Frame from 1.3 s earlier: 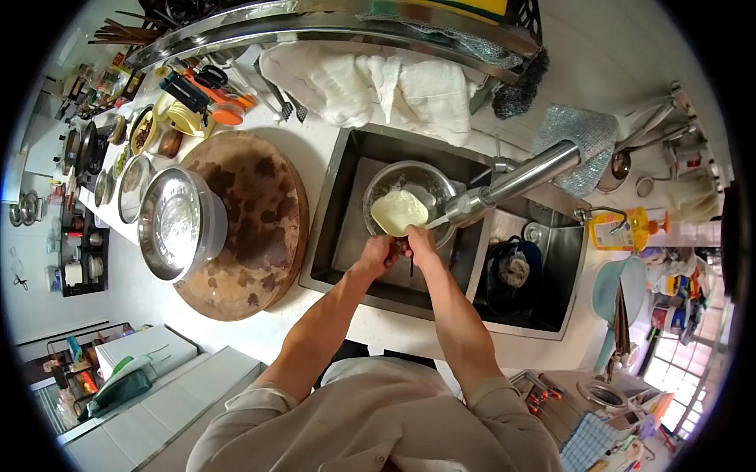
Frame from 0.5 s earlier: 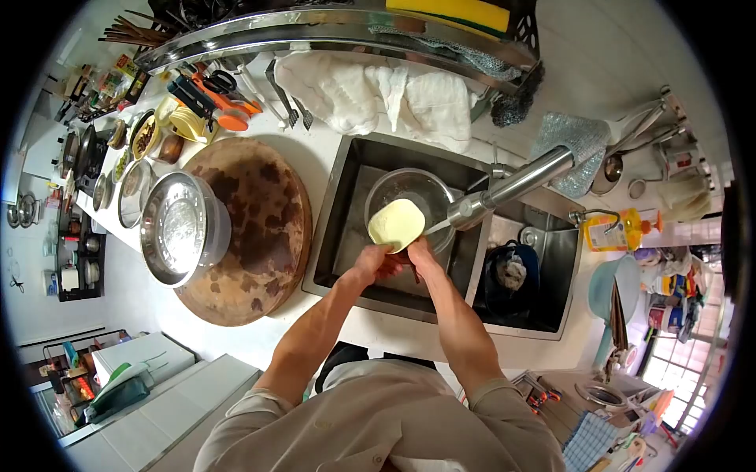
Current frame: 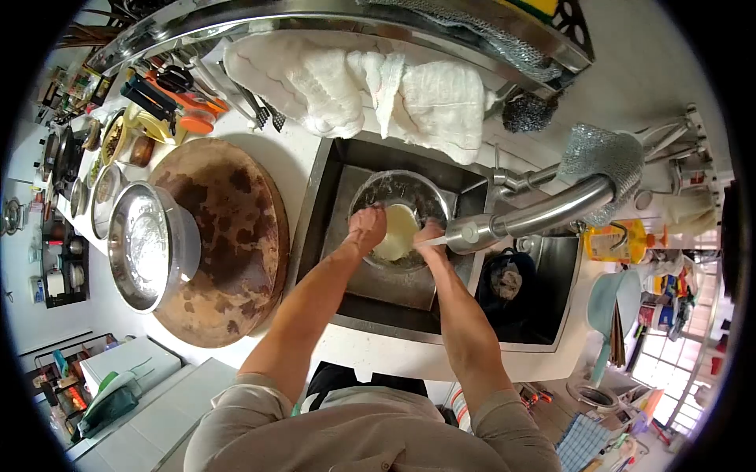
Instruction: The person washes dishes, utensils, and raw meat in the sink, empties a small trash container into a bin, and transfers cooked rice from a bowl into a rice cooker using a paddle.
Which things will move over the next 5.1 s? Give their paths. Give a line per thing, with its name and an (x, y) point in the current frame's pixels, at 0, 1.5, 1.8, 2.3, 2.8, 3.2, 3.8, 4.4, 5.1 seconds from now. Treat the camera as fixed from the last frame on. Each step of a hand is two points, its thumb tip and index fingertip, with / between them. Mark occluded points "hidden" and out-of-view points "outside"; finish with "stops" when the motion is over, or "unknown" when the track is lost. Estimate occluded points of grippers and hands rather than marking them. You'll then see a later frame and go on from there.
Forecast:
pale yellow square dish: (396, 232) (338, 233) (350, 251) (344, 246) (217, 196) (208, 196) stops
pair of dark chopsticks: hidden (393, 248) (377, 257) (378, 261) (366, 273) (365, 320) (315, 331) (153, 262) (97, 17)
left hand: (380, 219)/(375, 212) (311, 238)/(319, 218) (323, 260)/(330, 242) (322, 260)/(325, 250) (222, 232)/(234, 229) (333, 319)/(341, 307) (308, 347)/(317, 345) (236, 323)/(245, 323) (179, 327)/(189, 325)
right hand: (409, 233)/(415, 231) (422, 291)/(424, 277) (393, 289)/(399, 285) (392, 294)/(399, 294) (376, 301)/(380, 294) (379, 336)/(378, 318) (317, 317)/(321, 312) (150, 253)/(151, 251) unknown

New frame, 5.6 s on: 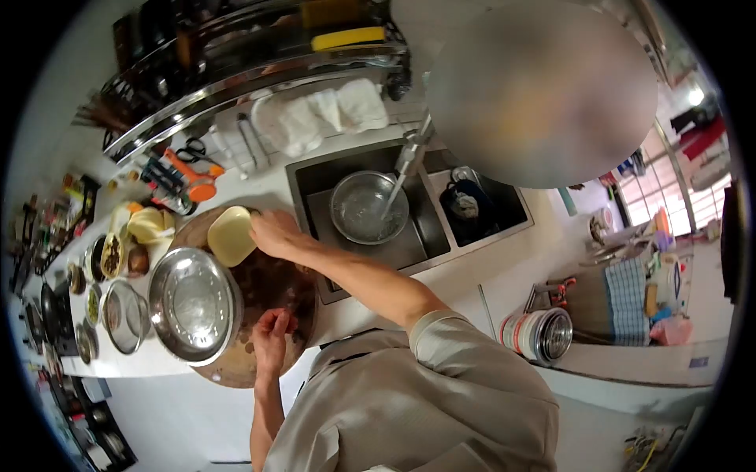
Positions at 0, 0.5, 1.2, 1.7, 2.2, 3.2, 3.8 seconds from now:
pale yellow square dish: (233, 236) (235, 235) (171, 219) (130, 230) (143, 223) (150, 224) (150, 224)
white plastic spoon: (161, 236) (161, 236) (161, 236) (161, 236) (161, 236) (122, 227) (143, 243)
left hand: (285, 314)/(290, 313) (279, 316)/(285, 315) (137, 349)/(142, 343) (143, 326)/(147, 324) (147, 327)/(152, 325) (150, 267)/(148, 260) (149, 278)/(150, 271)
right hand: (255, 232)/(261, 229) (261, 226)/(266, 223) (175, 213)/(178, 207) (119, 229)/(116, 227) (136, 235)/(137, 229) (142, 230)/(144, 225) (149, 232)/(155, 222)

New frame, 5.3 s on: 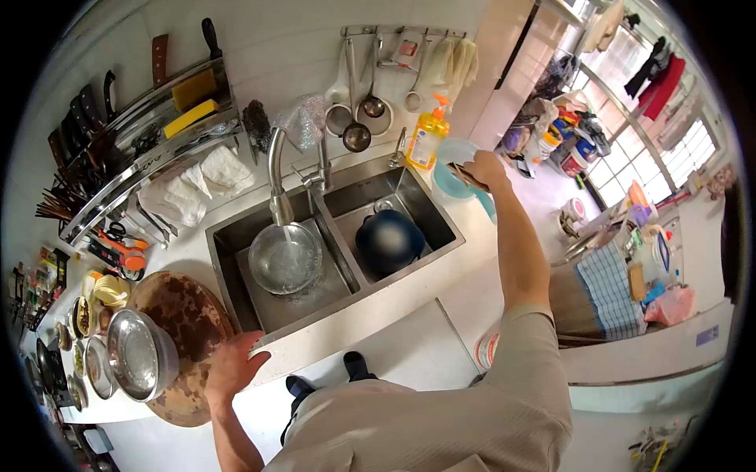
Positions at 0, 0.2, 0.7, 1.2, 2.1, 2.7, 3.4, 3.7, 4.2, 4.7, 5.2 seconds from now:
bundle of brown chopsticks: (469, 178) (473, 176) (459, 169) (477, 153) (168, 361) (183, 392) (22, 239) (38, 206) (44, 190) (47, 192) (47, 219)
left hand: (266, 356)/(260, 336) (270, 352)/(261, 334) (273, 339)/(264, 322) (286, 326)/(280, 311) (199, 396)/(188, 382) (200, 412)/(183, 399) (149, 409)/(147, 401) (136, 398)/(134, 391) (139, 388)/(137, 383) stops
right hand: (465, 165)/(476, 168) (456, 170)/(469, 173) (453, 177)/(467, 176) (479, 157)/(481, 156) (159, 403)/(143, 388) (166, 404)/(166, 402) (20, 223)/(22, 219) (38, 194)/(40, 193) (44, 181)/(45, 170) (47, 199)/(50, 184) (31, 200)/(24, 178)

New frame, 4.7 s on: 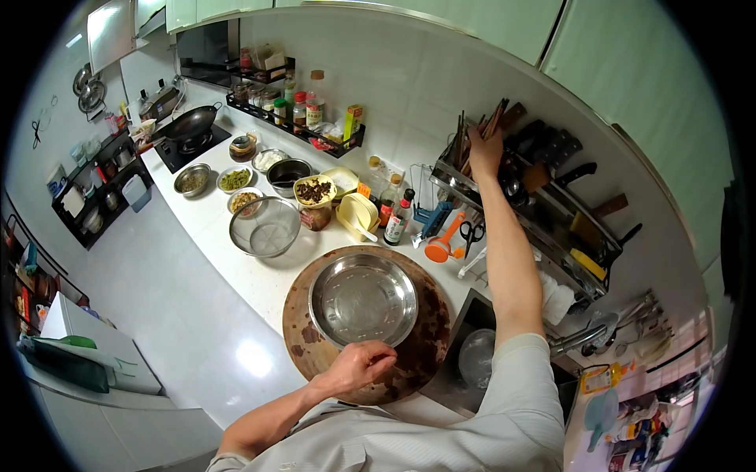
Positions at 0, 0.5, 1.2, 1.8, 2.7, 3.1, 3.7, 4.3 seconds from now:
bundle of brown chopsticks: (487, 132) (470, 145) stops
left hand: (393, 361)/(393, 355) (387, 355)/(388, 349) (347, 343)/(348, 336) (163, 302)/(166, 300) (105, 214)/(108, 215) (101, 195)/(104, 196) (97, 174)/(98, 175) (108, 158)/(110, 159)
right hand: (471, 128)/(481, 125) (481, 113)/(501, 95) (401, 154)/(403, 129) (199, 248)/(193, 236) (126, 215)/(127, 212) (116, 201)/(118, 199) (133, 153)/(136, 157) (133, 153)/(135, 155)

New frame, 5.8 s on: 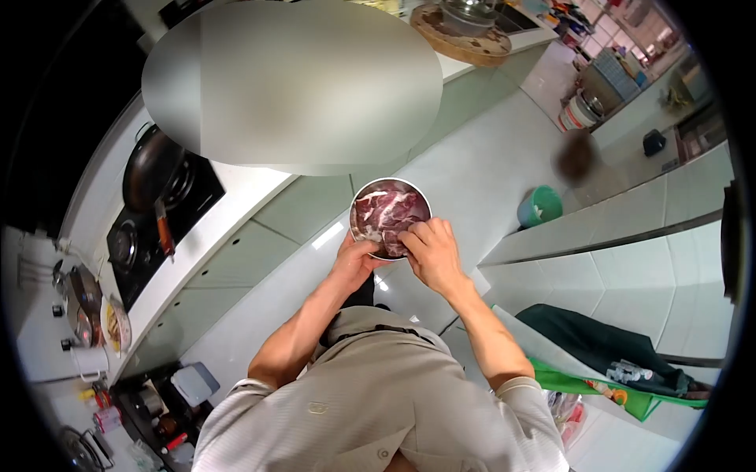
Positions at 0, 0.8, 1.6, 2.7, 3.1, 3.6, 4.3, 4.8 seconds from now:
small steel bowl: (390, 218) (506, 101) (555, 68) (511, 17) (500, 16) (483, 18) (482, 23) (482, 25)
raw red meat: (387, 216) (506, 86) (559, 54) (502, 16) (485, 11) stops
left hand: (376, 246)/(381, 220) (488, 111)/(494, 101) (547, 71)/(542, 65) (515, 17)/(504, 21) (503, 13)/(493, 19) (485, 15)/(472, 23) (486, 22)/(477, 24) (486, 27)/(481, 28)
right hand: (410, 251)/(402, 237) (512, 103)/(513, 91) (556, 69)/(556, 61) (497, 19)/(496, 21) (490, 22)/(483, 16) (489, 20)/(485, 19) (482, 28)/(479, 29) (480, 28)/(474, 26)

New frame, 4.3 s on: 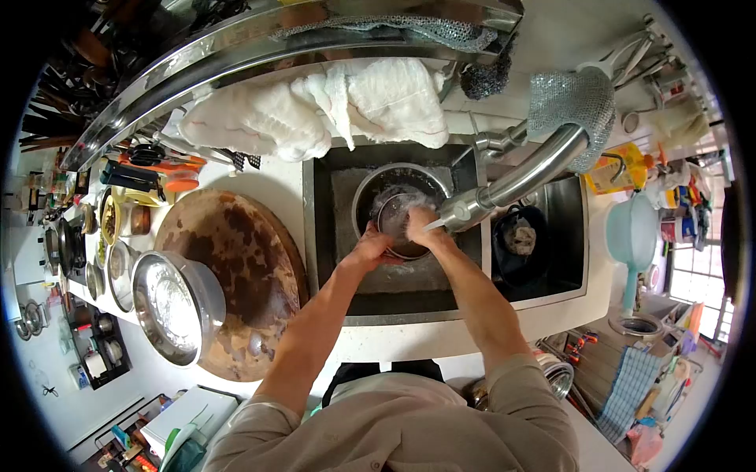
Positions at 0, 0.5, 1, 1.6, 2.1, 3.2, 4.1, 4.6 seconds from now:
small steel bowl: (405, 224) (409, 224) (408, 224) (405, 222) (417, 230) (416, 238) (419, 223) (411, 233)
left hand: (393, 241)/(384, 223) (396, 241)/(400, 228) (389, 224)/(390, 229) (414, 259)/(413, 244) (421, 252)/(424, 236) (410, 265)/(412, 245) (391, 221)/(382, 226) (395, 225)/(393, 224)
right hand: (405, 228)/(406, 222) (403, 225)/(399, 211) (428, 234)/(433, 229) (423, 237)/(425, 236) (434, 205)/(434, 196) (430, 192)/(424, 197) (458, 214)/(447, 208) (413, 262)/(418, 252)

